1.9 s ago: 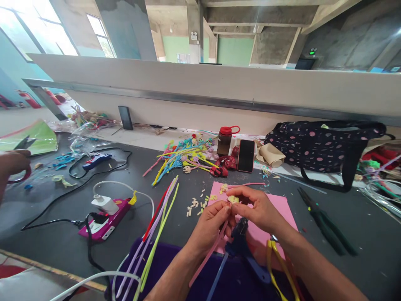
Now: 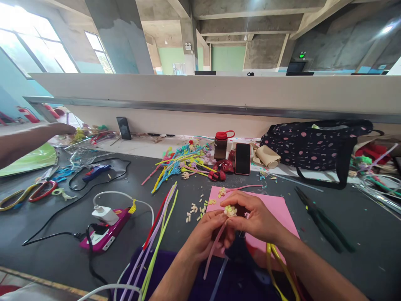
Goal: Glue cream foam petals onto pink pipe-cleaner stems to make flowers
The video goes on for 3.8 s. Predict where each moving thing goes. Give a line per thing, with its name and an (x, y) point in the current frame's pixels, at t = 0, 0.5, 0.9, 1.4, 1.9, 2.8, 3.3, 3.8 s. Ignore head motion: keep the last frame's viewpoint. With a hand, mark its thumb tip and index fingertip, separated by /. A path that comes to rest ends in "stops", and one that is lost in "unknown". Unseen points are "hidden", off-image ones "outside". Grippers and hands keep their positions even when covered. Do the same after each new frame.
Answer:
pink pipe-cleaner stem: (214, 245) (214, 243) (216, 243) (217, 244) (215, 241) (214, 246) (217, 241) (215, 236)
cream foam flower head: (230, 211) (225, 208) (224, 205) (228, 208) (230, 208) (231, 203) (233, 198) (230, 195)
left hand: (228, 215)/(231, 229) (227, 213)/(227, 222) (226, 213)/(227, 219) (228, 216)/(228, 224) (229, 214)/(230, 223) (228, 211)/(235, 221) (232, 217)/(233, 224) (229, 210)/(231, 219)
right hand: (227, 221)/(221, 208) (233, 227)/(224, 198) (231, 216)/(223, 199) (230, 219)/(221, 204) (230, 216)/(222, 206) (232, 205)/(226, 201) (233, 196)/(228, 193) (225, 205)/(226, 206)

